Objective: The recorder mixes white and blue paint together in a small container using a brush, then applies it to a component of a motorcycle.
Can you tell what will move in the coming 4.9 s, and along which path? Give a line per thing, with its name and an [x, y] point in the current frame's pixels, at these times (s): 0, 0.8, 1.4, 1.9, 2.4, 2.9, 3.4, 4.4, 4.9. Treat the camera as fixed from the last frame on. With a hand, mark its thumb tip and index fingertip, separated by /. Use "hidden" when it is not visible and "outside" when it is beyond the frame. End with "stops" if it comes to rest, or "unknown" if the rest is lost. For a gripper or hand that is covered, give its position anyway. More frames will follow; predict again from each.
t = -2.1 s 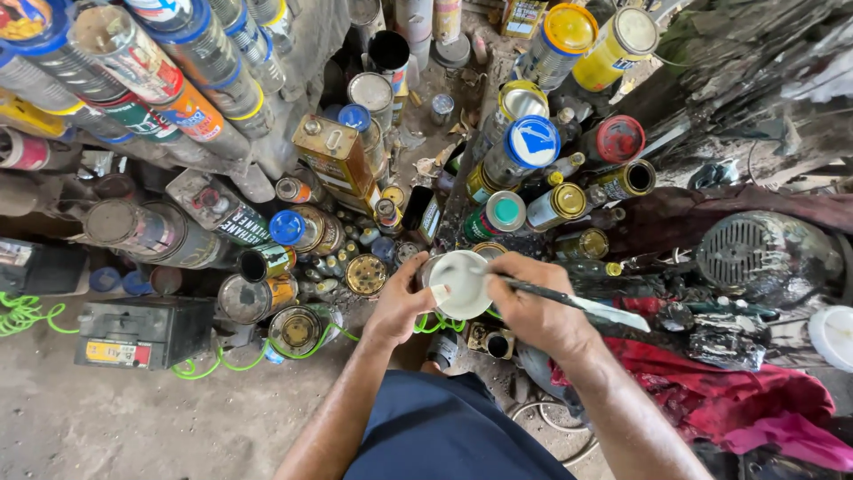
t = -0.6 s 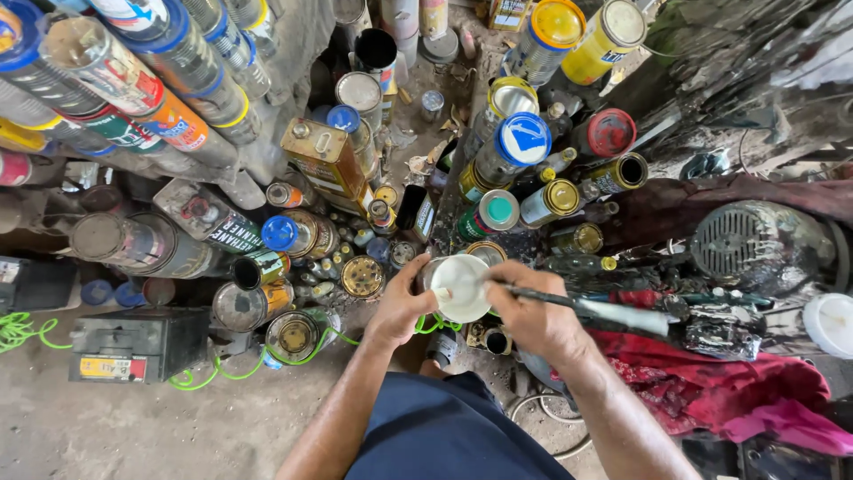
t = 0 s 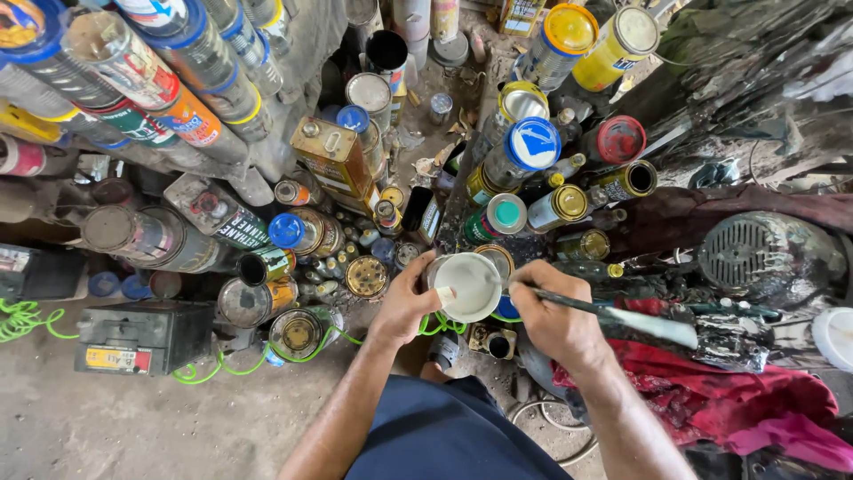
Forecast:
long paint-coated stirring stick: [590, 308] [563, 315] [572, 302] [610, 298] [607, 302] [608, 305] [604, 304] [594, 313] [577, 322]
right hand: [506, 289]/[502, 288] [500, 296]/[494, 292] [498, 289]/[494, 284] [526, 285]/[518, 285] [517, 288]/[510, 286] [523, 289]/[513, 285] [526, 292]/[518, 289] [520, 295]/[513, 288] [507, 301]/[503, 294]

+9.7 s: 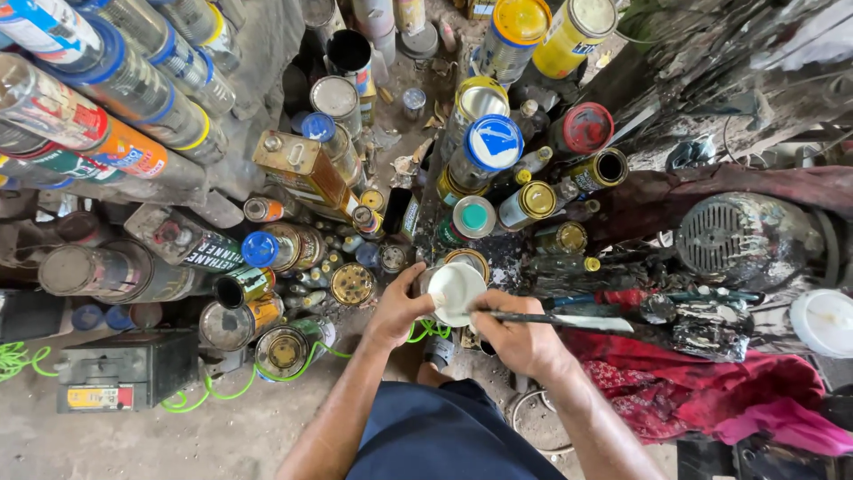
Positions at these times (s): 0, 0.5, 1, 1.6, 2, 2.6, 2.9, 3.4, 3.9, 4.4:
small metal can of white paint: [453, 292] [453, 292] [456, 296] [459, 298] [458, 300] [450, 297] [428, 295] [421, 289] [426, 285] [434, 278]
long paint-coated stirring stick: [544, 319] [542, 317] [545, 329] [545, 327] [547, 334] [544, 335] [537, 369] [521, 374] [536, 362] [544, 370]
left hand: [440, 298]/[427, 266] [441, 298]/[426, 265] [442, 301]/[428, 268] [442, 303]/[432, 268] [444, 304]/[433, 270] [437, 304]/[422, 271] [418, 304]/[399, 275] [420, 296]/[385, 274] [429, 291]/[398, 270] [440, 286]/[404, 265]
right hand: [482, 311]/[477, 305] [485, 306]/[480, 301] [487, 308]/[483, 303] [488, 311]/[484, 305] [486, 308]/[480, 300] [487, 316]/[481, 308] [485, 338]/[480, 321] [472, 341]/[468, 325] [488, 332]/[483, 316] [500, 335]/[496, 319]

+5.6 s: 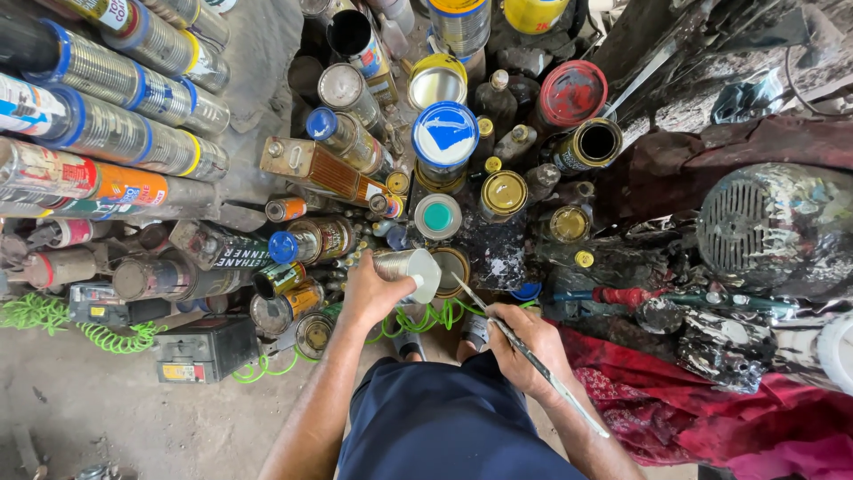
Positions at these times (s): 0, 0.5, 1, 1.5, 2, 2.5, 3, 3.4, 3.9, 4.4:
small metal can of white paint: [411, 273] [410, 274] [414, 277] [376, 283] [357, 306] [347, 331] [344, 317] [337, 296] [312, 309] [304, 306]
long paint-coated stirring stick: [530, 356] [511, 344] [500, 342] [479, 245] [450, 230] stops
blue plastic lid with white paint smears: [445, 133] [445, 133] [445, 133] [445, 133] [445, 133] [445, 141] [380, 200] [311, 315] [308, 308] [304, 305]
left hand: [417, 282]/[368, 250] [419, 285]/[364, 249] [412, 286]/[377, 261] [353, 290]/[372, 271] [329, 313]/[354, 285] [318, 341]/[343, 300] [313, 329]/[341, 288] [291, 306]/[332, 264] [289, 334]/[322, 266] [303, 346]/[307, 263]
right hand: [492, 326]/[490, 309] [480, 316]/[476, 297] [466, 318]/[461, 301] [460, 263]/[463, 258] [451, 244]/[474, 236] [453, 178]/[438, 96] [381, 245]/[383, 156] [322, 357]/[340, 280] [311, 357]/[316, 287] [308, 346]/[297, 288]

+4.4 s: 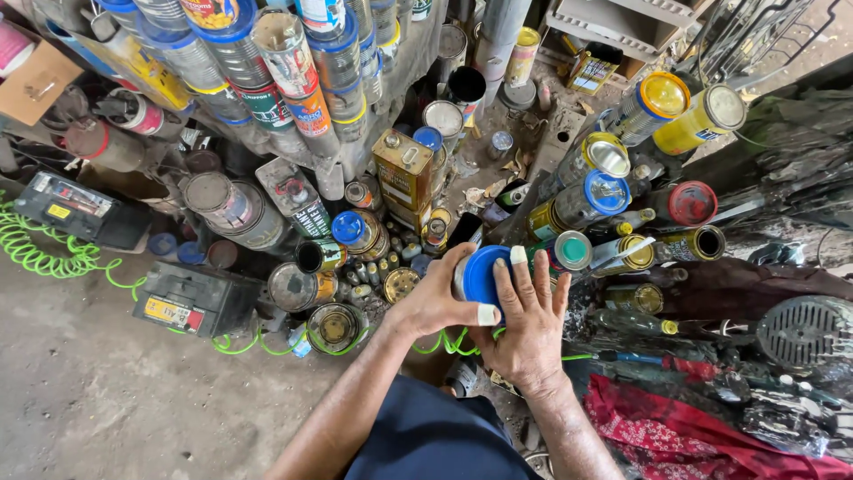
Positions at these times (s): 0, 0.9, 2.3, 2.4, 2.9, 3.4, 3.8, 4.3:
small metal can of white paint: [485, 281] [505, 270] [485, 275] [485, 274] [476, 269] [478, 289] [477, 302] [480, 311]
blue plastic lid with white paint smears: [494, 280] [501, 258] [487, 274] [486, 272] [476, 268] [485, 296] [488, 313] [487, 319]
left hand: [489, 315]/[476, 247] [483, 271]/[490, 245] [475, 289]/[475, 238] [478, 292]/[474, 237] [477, 289]/[460, 234] [481, 317]/[458, 251] [478, 335]/[465, 265] [482, 316]/[472, 271]
right hand: [470, 320]/[500, 263] [485, 303]/[545, 240] [491, 306]/[529, 236] [491, 298]/[531, 235] [506, 274]/[528, 230] [511, 272]/[519, 247] [502, 281]/[512, 254] [489, 287]/[500, 260]

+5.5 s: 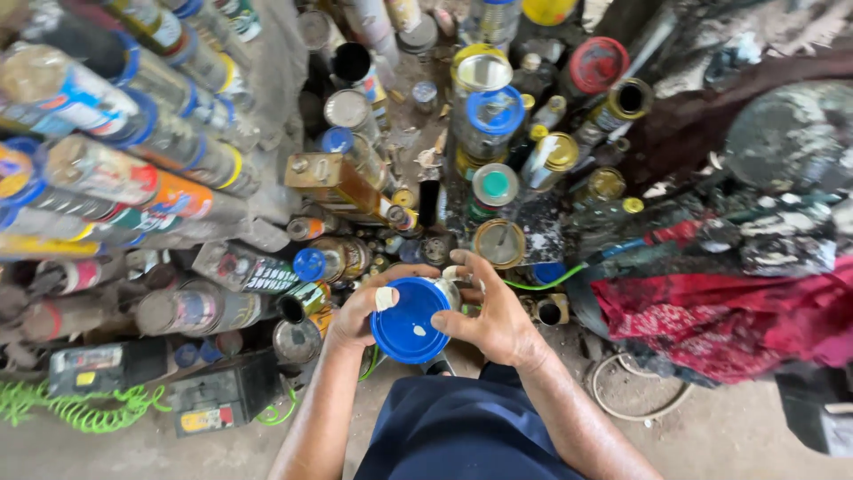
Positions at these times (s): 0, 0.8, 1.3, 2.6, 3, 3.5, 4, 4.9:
small metal can of white paint: [416, 316] [609, 265] [555, 213] [568, 214] stops
long paint-coated stirring stick: [520, 195] [520, 195] [520, 195] [520, 195] [520, 195] [520, 195] [520, 195] [544, 231]
blue plastic lid with white paint smears: [411, 320] [617, 268] [557, 207] [570, 208] stops
red patterned rag: [713, 316] [713, 316] [713, 316] [777, 316] [810, 317] [764, 314] [798, 326] [791, 319]
left hand: [390, 293]/[434, 273] [601, 288]/[573, 238] [481, 303]/[475, 288] [690, 320]/[681, 306] [757, 352]/[744, 339] [697, 282]/[678, 288] [715, 308]/[686, 308] [494, 293]/[464, 260]
right hand: [437, 320]/[460, 253] [629, 285]/[619, 262] [563, 223]/[562, 225] [847, 411]/[740, 349] [789, 350]/[718, 309] [806, 391]/[754, 336] [793, 366]/[761, 320] [517, 240]/[521, 234]

